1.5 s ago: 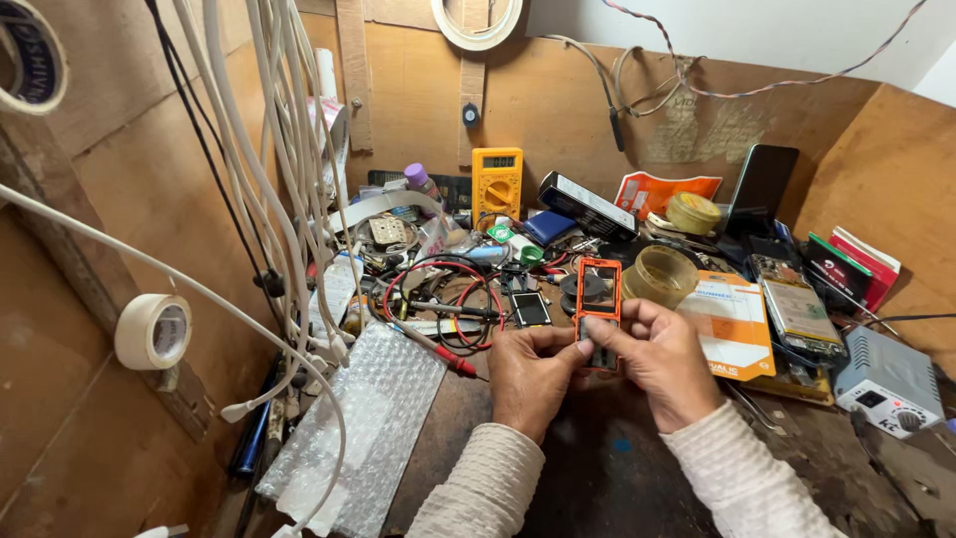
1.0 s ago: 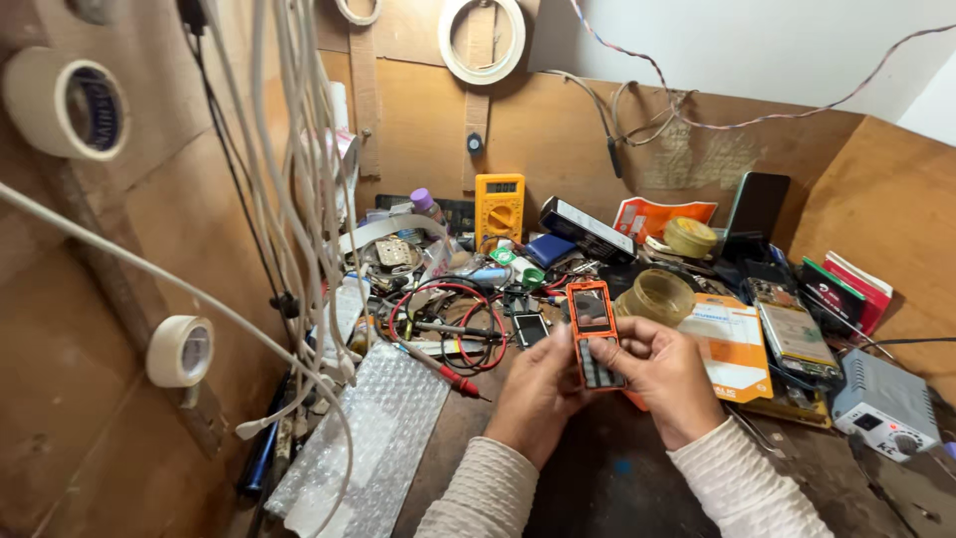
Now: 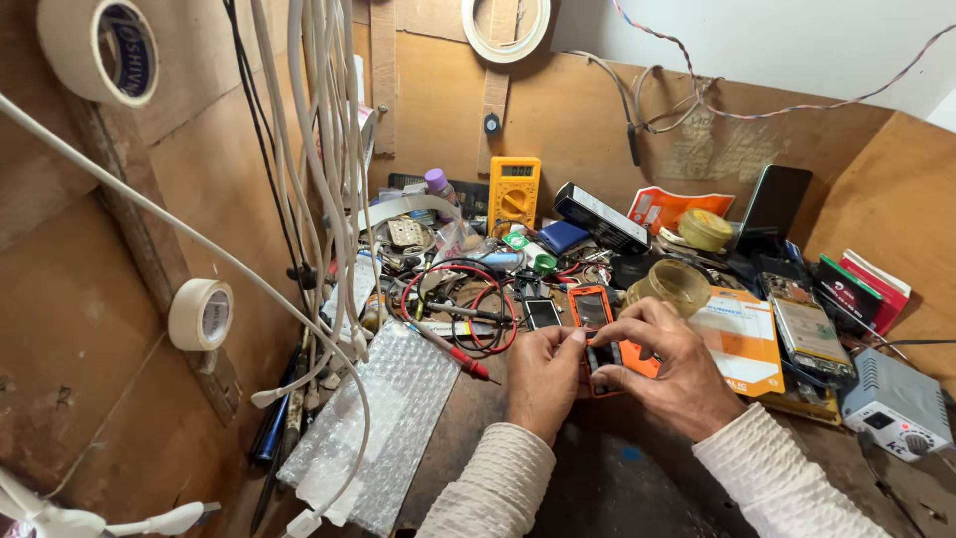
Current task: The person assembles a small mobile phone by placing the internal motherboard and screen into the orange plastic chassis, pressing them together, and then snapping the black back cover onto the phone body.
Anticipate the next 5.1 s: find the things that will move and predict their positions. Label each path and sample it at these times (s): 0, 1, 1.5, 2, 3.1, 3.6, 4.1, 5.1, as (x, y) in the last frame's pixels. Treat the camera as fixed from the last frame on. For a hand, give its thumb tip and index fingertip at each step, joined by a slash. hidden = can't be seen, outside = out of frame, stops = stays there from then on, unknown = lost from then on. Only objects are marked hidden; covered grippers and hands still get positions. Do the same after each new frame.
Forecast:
orange phone front chassis: (596, 336) (597, 333) (606, 314) (611, 311) (604, 309) (602, 305) (581, 304) (585, 318)
rubber phone keypad: (603, 363) (600, 376) (606, 349) (603, 345) (593, 340) (596, 337) (579, 330) (589, 345)
left hand: (580, 328)/(594, 344) (577, 332)/(579, 339) (583, 330)/(610, 317) (577, 330)/(606, 319) (570, 330)/(589, 313) (582, 322)/(585, 316) (565, 317)/(566, 310) (575, 326)/(571, 323)
right hand: (594, 381)/(599, 341) (599, 373)/(605, 351) (608, 330)/(605, 319) (610, 328)/(609, 321) (602, 323)/(610, 318) (602, 317)/(609, 318) (591, 338)/(590, 332) (610, 346)/(602, 337)

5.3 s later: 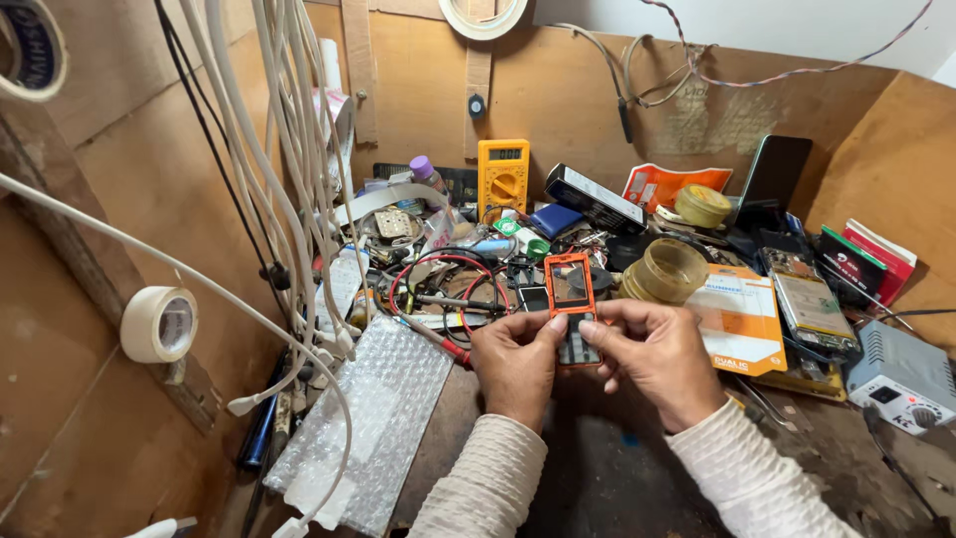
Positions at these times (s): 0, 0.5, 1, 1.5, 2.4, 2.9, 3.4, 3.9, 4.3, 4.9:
orange phone front chassis: (572, 308) (586, 305) (591, 302) (564, 304) (565, 311) (574, 302) (570, 300) (560, 299) (558, 301) (566, 303)
rubber phone keypad: (578, 339) (588, 335) (589, 332) (565, 337) (562, 337) (572, 331) (579, 326) (585, 327) (616, 313) (589, 325)
left hand: (561, 315)/(558, 315) (574, 329)/(570, 331) (546, 299)/(586, 304) (532, 300)/(556, 327) (537, 305)/(544, 328) (541, 300)/(556, 309) (551, 302)/(554, 296) (562, 311)/(560, 305) (544, 299)/(553, 290) (547, 307)/(558, 295)
right hand: (587, 331)/(582, 320) (598, 331)/(596, 309) (609, 331)/(613, 319) (571, 333)/(572, 311) (556, 354)/(576, 330) (602, 319)/(585, 321) (593, 323)/(590, 286) (584, 338)/(591, 313) (627, 321)/(618, 292) (616, 325)/(611, 317)

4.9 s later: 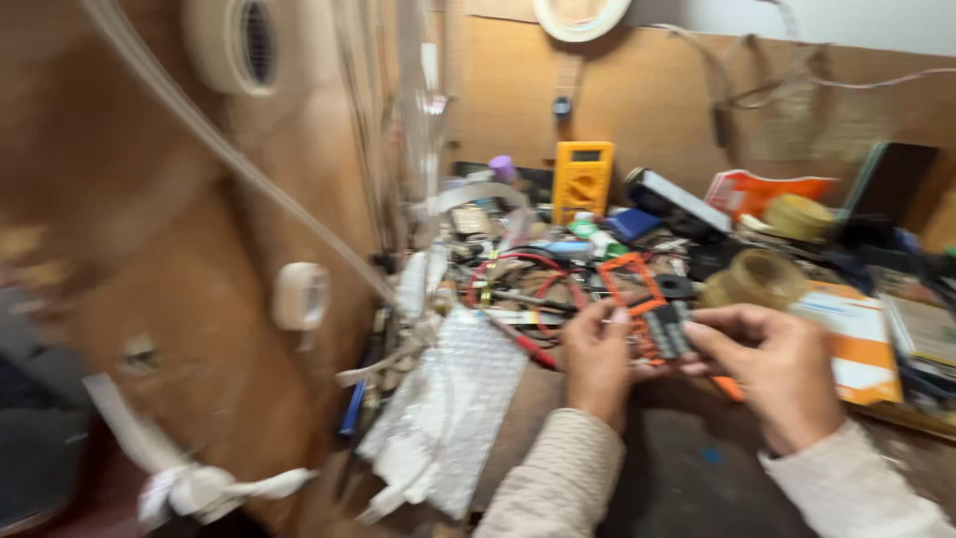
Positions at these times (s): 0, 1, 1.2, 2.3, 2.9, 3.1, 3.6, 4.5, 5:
left hand: (624, 309)/(634, 298) (625, 307)/(645, 298) (625, 307)/(644, 298) (631, 309)/(652, 298) (654, 325)/(654, 303) (652, 323)/(652, 304) (662, 325)/(665, 312) (655, 326)/(657, 316) (648, 324)/(649, 321)
right hand: (698, 331)/(692, 324) (682, 333)/(676, 323) (679, 337)/(675, 327) (668, 338)/(673, 315) (665, 336)/(671, 308) (667, 335)/(671, 309) (678, 321)/(673, 315) (674, 333)/(668, 325) (678, 345)/(669, 331)

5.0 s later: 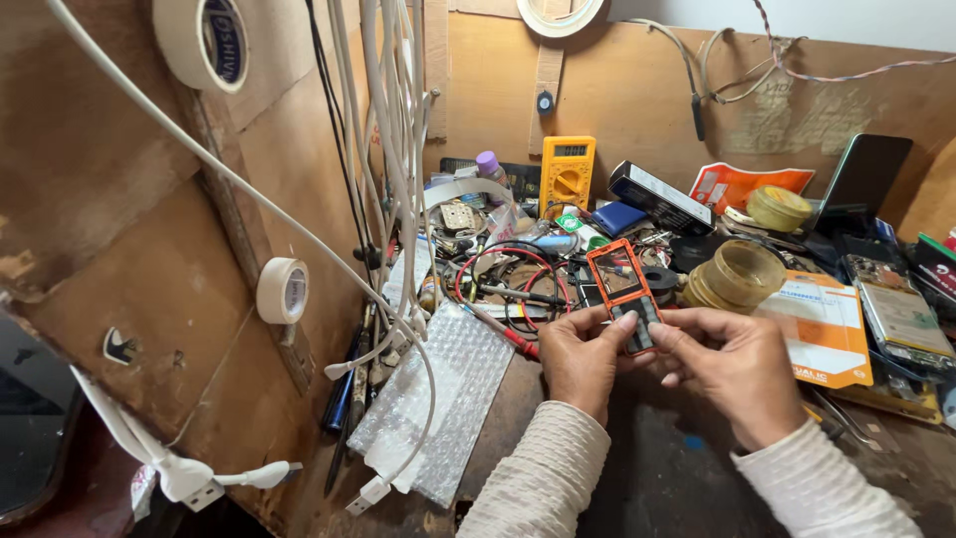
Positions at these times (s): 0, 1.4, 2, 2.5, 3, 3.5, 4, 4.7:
orange phone front chassis: (627, 296) (640, 299) (639, 302) (663, 306) (650, 319) (620, 316) (617, 314) (623, 320)
rubber phone keypad: (638, 324) (649, 327) (650, 330) (671, 330) (660, 339) (634, 335) (629, 332) (640, 343)
black phone body with motherboard and screen: (593, 296) (593, 296) (593, 296) (593, 296) (616, 317) (609, 303) stops
left hand: (630, 313)/(631, 311) (626, 309)/(627, 311) (632, 311)/(630, 313) (589, 293)/(595, 300) (579, 308)/(561, 290) (566, 293)/(528, 277) (532, 287)/(526, 275) (608, 304)/(594, 285)
right hand: (659, 334)/(651, 320) (674, 319)/(658, 320) (660, 337)/(653, 322) (653, 342)/(686, 325) (644, 350)/(669, 336) (615, 345)/(648, 328) (611, 344)/(643, 330) (622, 356)/(656, 333)

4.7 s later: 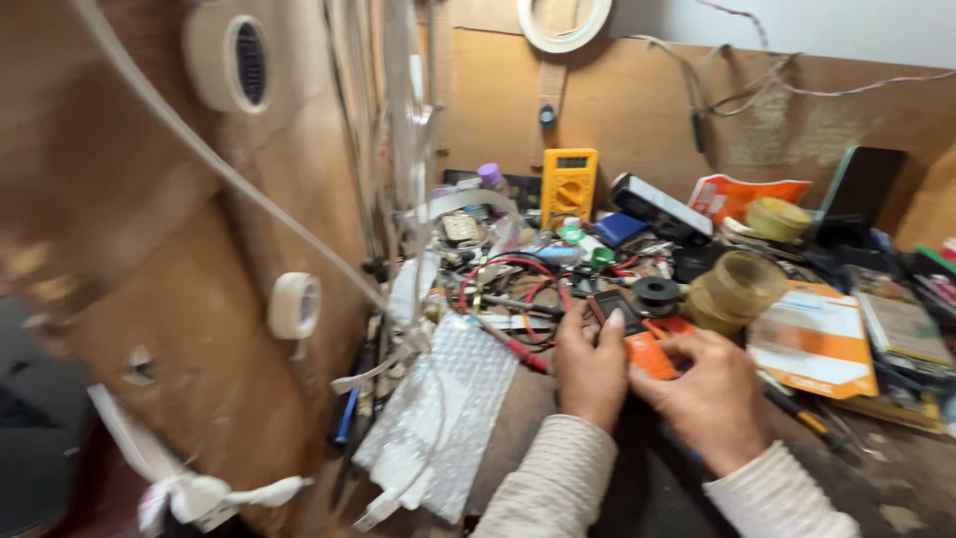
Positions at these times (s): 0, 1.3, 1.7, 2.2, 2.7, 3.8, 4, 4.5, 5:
orange phone front chassis: (632, 333) (633, 338) (636, 336) (670, 355) (663, 356) (640, 341) (635, 338) (650, 325) (656, 323)
rubber phone keypad: (648, 356) (648, 360) (648, 359) (671, 384) (664, 381) (655, 366) (656, 358) hidden hidden
black phone body with motherboard and screen: (621, 315) (621, 319) (626, 317) (667, 327) (661, 332) (624, 320) (622, 330) (649, 338) (655, 336)
left hand: (617, 317)/(603, 298) (625, 330)/(601, 299) (626, 328)/(613, 303) (666, 335)/(657, 301) (650, 318)/(649, 298) (597, 306)/(598, 299) (617, 308)/(604, 285) (651, 321)/(634, 317) (647, 329)/(629, 306)
right hand: (631, 369)/(664, 346) (636, 376)/(661, 352) (640, 374)/(665, 351) (685, 313)/(675, 310) (674, 322)/(667, 308) (675, 369)/(664, 363) (690, 357)/(663, 344) (686, 349)/(685, 331) (680, 347)/(689, 340)

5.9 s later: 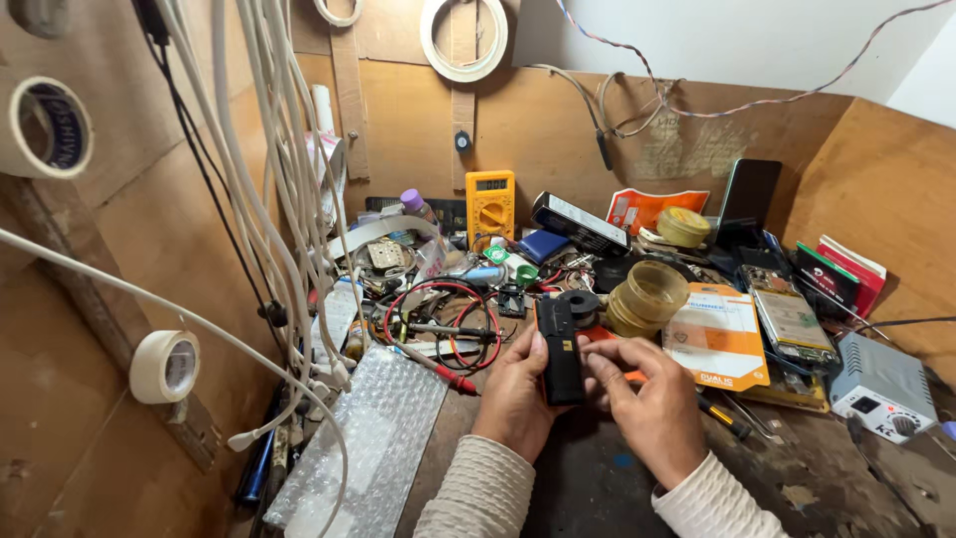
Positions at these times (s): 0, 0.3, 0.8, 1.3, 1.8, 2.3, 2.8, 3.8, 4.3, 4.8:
orange phone front chassis: (541, 353) (541, 355) (538, 357) hidden hidden hidden hidden (591, 347) hidden hidden
black phone body with motherboard and screen: (560, 350) (562, 352) (557, 358) (551, 343) (562, 350) (560, 351) (544, 341) (595, 365) (558, 320) (533, 310)
black phone battery: (565, 369) (563, 378) (557, 385) (585, 398) stops
left hand: (539, 332)/(560, 313) (539, 334)/(563, 314) (536, 336)/(556, 311) (520, 324)/(542, 303) (536, 324)/(563, 324) (531, 326)/(553, 318) (513, 325)/(534, 310) (552, 352)/(556, 341) (519, 327)/(522, 315) (535, 333)/(517, 311)
right hand: (594, 362)/(588, 354) (573, 350)/(567, 337) (558, 345)/(577, 342) (603, 333)/(604, 324) (577, 307)/(568, 304) (573, 327)/(582, 322) (591, 341)/(599, 344) (601, 362)/(595, 346) (608, 327)/(612, 306) (619, 372)/(627, 358)

